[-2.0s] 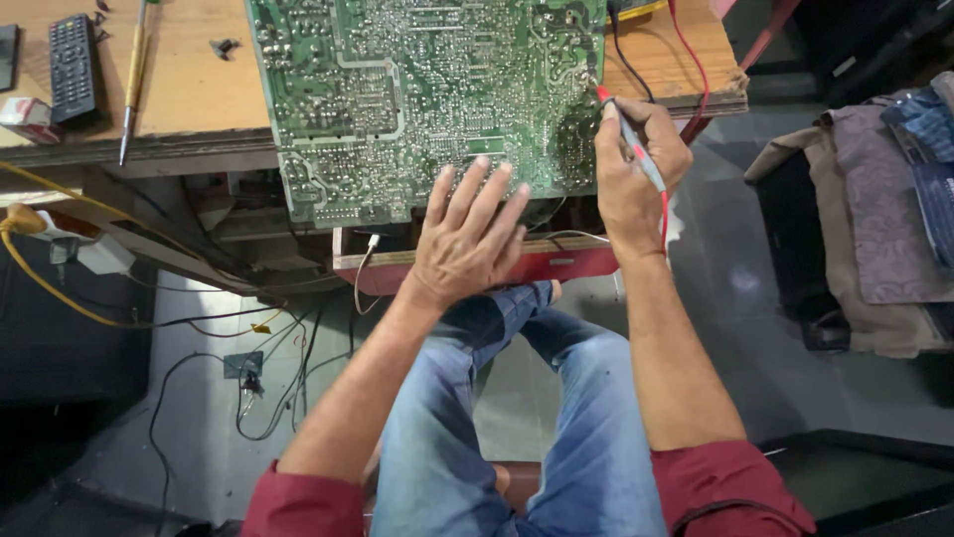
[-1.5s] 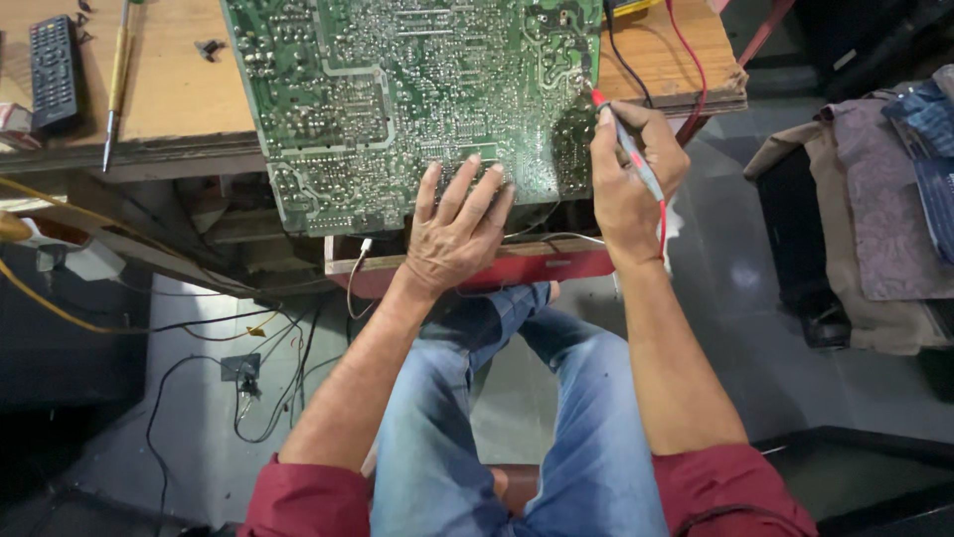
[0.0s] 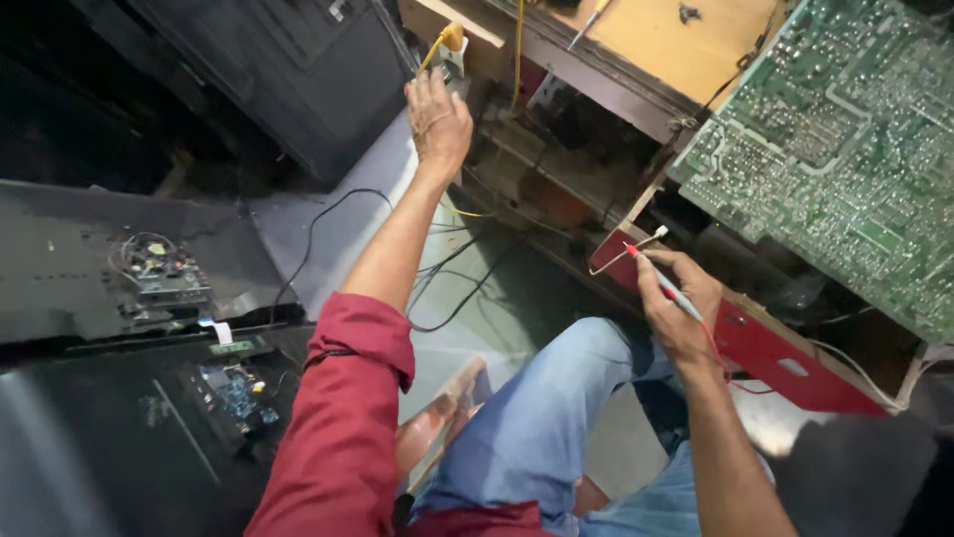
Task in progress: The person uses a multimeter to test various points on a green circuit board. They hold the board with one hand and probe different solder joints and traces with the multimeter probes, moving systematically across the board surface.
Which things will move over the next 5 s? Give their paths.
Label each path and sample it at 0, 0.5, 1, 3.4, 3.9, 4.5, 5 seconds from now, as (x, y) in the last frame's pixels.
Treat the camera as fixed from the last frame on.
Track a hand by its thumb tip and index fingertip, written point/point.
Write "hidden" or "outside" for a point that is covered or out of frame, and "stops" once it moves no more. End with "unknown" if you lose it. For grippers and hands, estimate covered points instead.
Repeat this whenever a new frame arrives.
red and grey multimeter probe: (666, 285) (691, 283) (700, 291) (860, 371) (865, 360) (925, 405) outside
left hand: (463, 75)/(435, 35) (454, 71)/(447, 27) (454, 135)/(473, 96) unknown
right hand: (645, 261)/(648, 252) (669, 257)/(670, 253) (680, 264)/(676, 262) (869, 341)/(880, 323) (863, 321)/(881, 303) (951, 363)/outside outside

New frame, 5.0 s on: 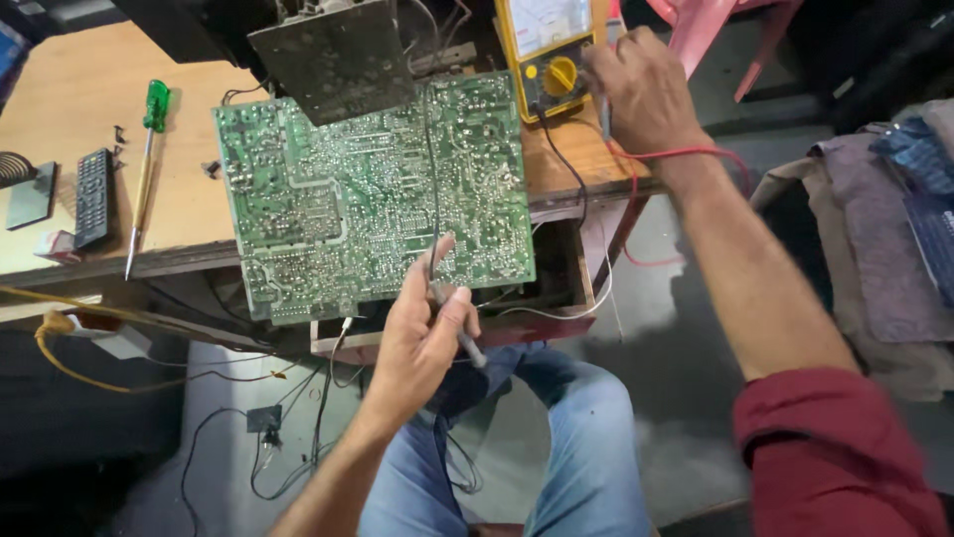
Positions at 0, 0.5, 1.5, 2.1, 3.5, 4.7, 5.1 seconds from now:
red and grey multimeter probe: (604, 101) (580, 71) (576, 65) (602, 91) (590, 97) (602, 96) (595, 101)
black and grey multimeter probe: (461, 331) (447, 311) (449, 250) (443, 245) (436, 234) (428, 229) (433, 222)
left hand: (463, 292)/(450, 235) (432, 281)/(422, 235) (453, 252)/(460, 237) (433, 245)/(441, 222) (456, 238)/(450, 219) (445, 231)/(441, 216) (448, 225)/(439, 208)
right hand: (593, 77)/(593, 62) (600, 87)/(566, 77) (606, 83)/(597, 75) (574, 90)/(595, 83) (568, 86)/(585, 91) (576, 76)/(592, 71) (586, 73)/(593, 65)

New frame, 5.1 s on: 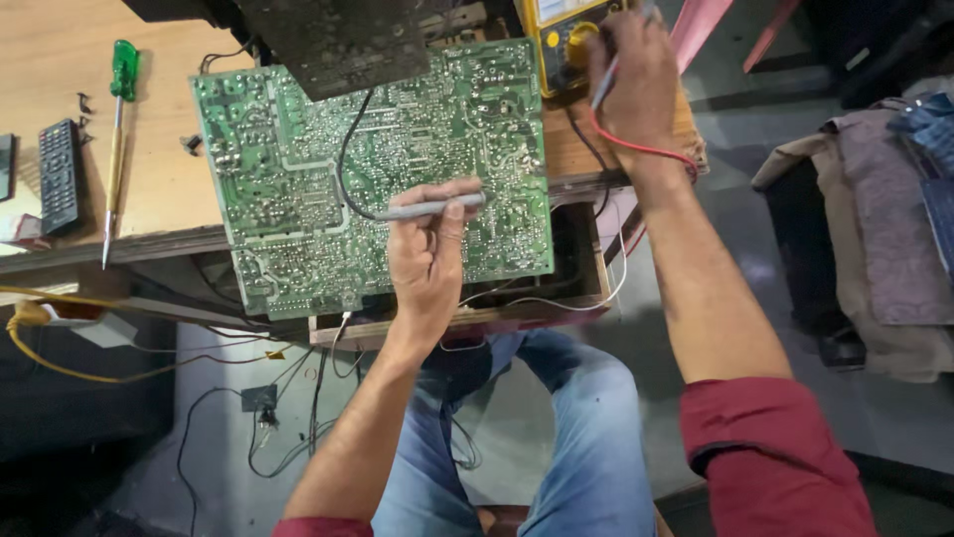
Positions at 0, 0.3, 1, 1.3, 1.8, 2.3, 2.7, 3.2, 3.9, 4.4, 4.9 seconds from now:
red and grey multimeter probe: (613, 70) (687, 172) (563, 233) stops
black and grey multimeter probe: (438, 206) (436, 181) (439, 166) (437, 160) (448, 163) (449, 165) (450, 164) stops
left hand: (455, 209)/(445, 191) (461, 182)/(453, 165) (486, 163)/(484, 147) (486, 155)/(485, 143) (490, 159)/(489, 146) (494, 162)/(492, 148) (495, 162)/(492, 150) (493, 160)/(491, 150) (494, 158)/(492, 151) stops
right hand: (604, 38)/(612, 29) (671, 146)/(679, 99) (538, 201)/(548, 186) (536, 193)/(547, 178) (537, 198)/(544, 185) stops

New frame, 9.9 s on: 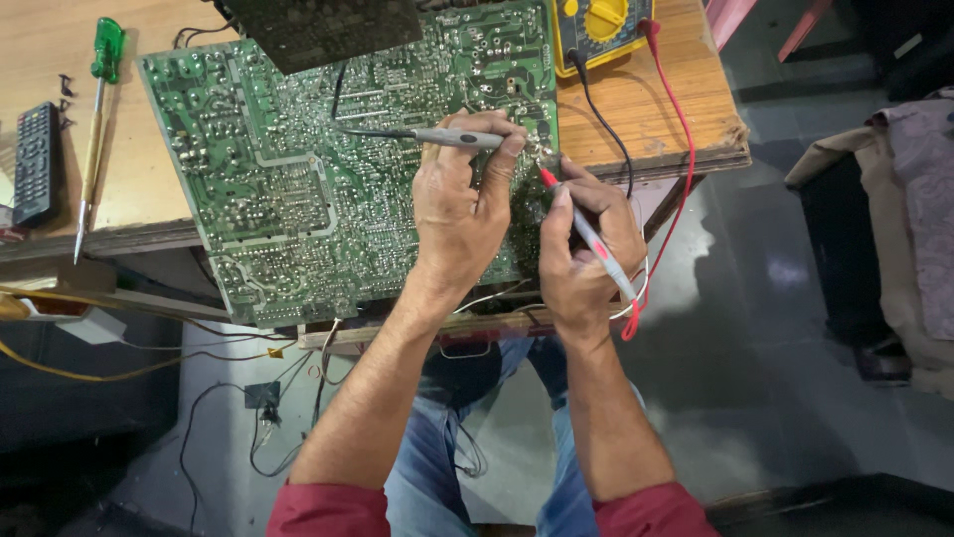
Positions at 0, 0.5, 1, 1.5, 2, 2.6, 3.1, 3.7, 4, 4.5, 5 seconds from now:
red and grey multimeter probe: (589, 234) (588, 231) (589, 229) (604, 226) (604, 225) (601, 229) (609, 220) (602, 214) stops
right hand: (561, 194)/(566, 192) (559, 192)/(566, 187) (562, 190)/(568, 187) (577, 187)/(582, 176) (576, 186)/(581, 180) (574, 188)/(580, 186) (584, 183)/(581, 180) (576, 179)/(576, 176) stops

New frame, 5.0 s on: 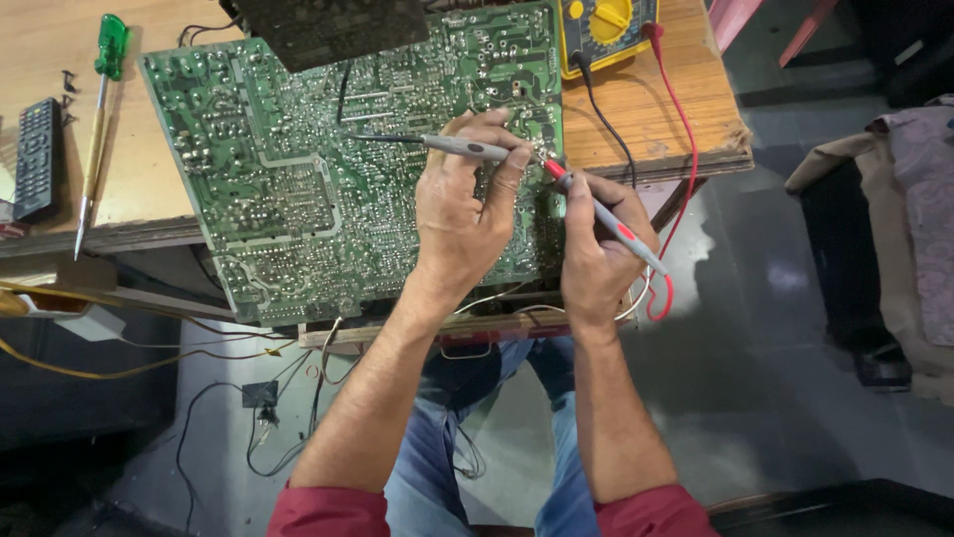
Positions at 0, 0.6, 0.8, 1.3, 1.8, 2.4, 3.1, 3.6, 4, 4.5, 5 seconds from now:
right hand: (580, 182)/(580, 179) (582, 183)/(581, 180) (582, 183)/(581, 180) (583, 181)/(580, 178) (582, 182)/(581, 178) (581, 183)/(579, 179) (600, 186)/(595, 188) stops

